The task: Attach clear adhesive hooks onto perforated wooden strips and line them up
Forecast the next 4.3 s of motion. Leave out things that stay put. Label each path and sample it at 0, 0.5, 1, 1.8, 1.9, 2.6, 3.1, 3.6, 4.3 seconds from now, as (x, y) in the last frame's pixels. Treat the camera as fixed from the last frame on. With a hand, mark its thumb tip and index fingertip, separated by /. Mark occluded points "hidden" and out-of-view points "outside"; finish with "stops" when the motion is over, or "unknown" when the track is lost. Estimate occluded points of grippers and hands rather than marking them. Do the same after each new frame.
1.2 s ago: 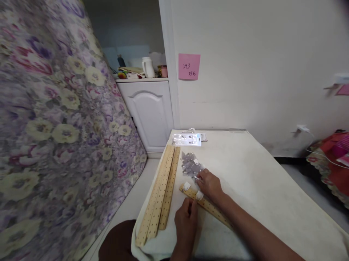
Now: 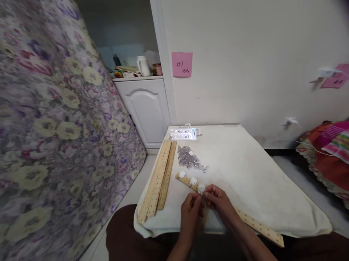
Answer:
clear adhesive hook: (201, 189) (203, 205) (204, 214) (205, 192) stops
left hand: (200, 196)/(202, 201) (202, 206)/(202, 207) (203, 211)/(203, 203) (203, 198)/(203, 200) (203, 196)/(203, 198) (204, 196)/(204, 194) stops
right hand: (204, 192)/(206, 195) (206, 209)/(209, 211) (207, 215)/(208, 214) (209, 189)/(205, 188) (209, 188)/(204, 187) stops

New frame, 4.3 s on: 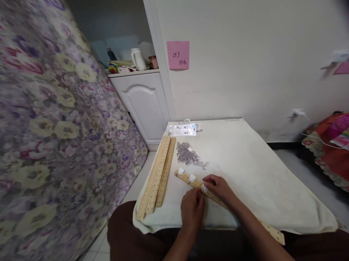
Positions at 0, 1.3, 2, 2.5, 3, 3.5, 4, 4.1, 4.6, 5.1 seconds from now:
clear adhesive hook: (205, 165) (221, 176) (222, 194) stops
left hand: (201, 195)/(202, 191) (202, 198)/(202, 204) (217, 206)/(218, 204) (219, 205)/(220, 204) stops
right hand: (206, 184)/(203, 182) (224, 176)/(221, 176) (226, 193)/(221, 192) (227, 193)/(221, 194) (227, 194)/(221, 194) (226, 195)/(222, 194) (226, 196)/(221, 194) (225, 196)/(221, 193) stops

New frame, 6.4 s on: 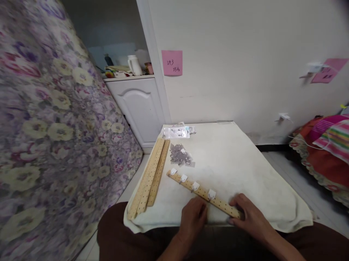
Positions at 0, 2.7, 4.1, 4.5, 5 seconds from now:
clear adhesive hook: hidden (190, 151) (222, 190) (224, 202) (222, 197)
left hand: (203, 209)/(206, 210) (182, 203)/(183, 207) (225, 196)/(224, 196) (227, 206)/(224, 213) (218, 204)/(218, 213)
right hand: (234, 219)/(232, 207) (191, 151)/(191, 151) (226, 193)/(227, 192) (227, 201)/(226, 200) (224, 194)/(223, 193)

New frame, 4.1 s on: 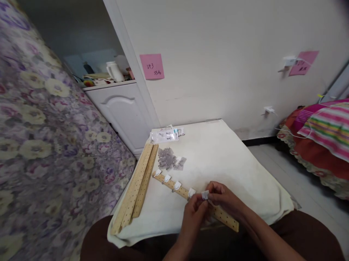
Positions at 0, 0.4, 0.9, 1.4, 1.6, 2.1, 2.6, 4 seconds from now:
clear adhesive hook: (205, 195) (208, 207) (207, 201) stops
left hand: (207, 201)/(208, 201) (211, 210)/(209, 218) (203, 209)/(204, 219) (202, 217)/(204, 215) (202, 215)/(204, 215) stops
right hand: (208, 198)/(210, 196) (211, 206)/(210, 204) (208, 198)/(208, 197) (208, 200)/(207, 199) (208, 200)/(206, 198) (208, 200)/(205, 199) (208, 202)/(206, 200) (208, 204)/(207, 200)

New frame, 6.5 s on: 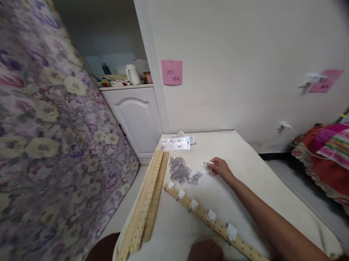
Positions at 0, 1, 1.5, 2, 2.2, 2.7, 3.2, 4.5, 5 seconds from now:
clear adhesive hook: (209, 163) (261, 245) (261, 248) (260, 247) (260, 245) (260, 246) (260, 245) (261, 247) (258, 247)
right hand: (208, 164)/(209, 165) (264, 242)/(262, 241) (264, 244)/(262, 244) (263, 244)/(260, 242) (264, 249)/(260, 243) (265, 251)/(260, 245) (264, 250)/(257, 241) (266, 246)/(262, 243) outside

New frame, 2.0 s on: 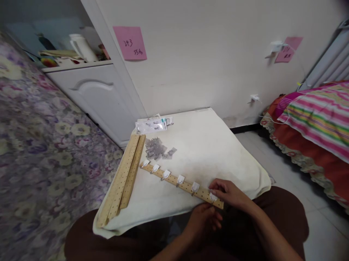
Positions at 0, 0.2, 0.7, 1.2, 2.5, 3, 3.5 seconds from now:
left hand: (218, 208)/(219, 211) (216, 206)/(218, 211) (215, 205)/(218, 211) (215, 206)/(217, 211) (214, 204)/(218, 210) (212, 214)/(216, 213) (205, 220)/(209, 218)
right hand: (212, 192)/(211, 192) (212, 195)/(211, 192) (213, 197)/(211, 194) (212, 196)/(210, 192) (213, 193)/(212, 192) (225, 201)/(226, 206) (217, 203)/(218, 204)

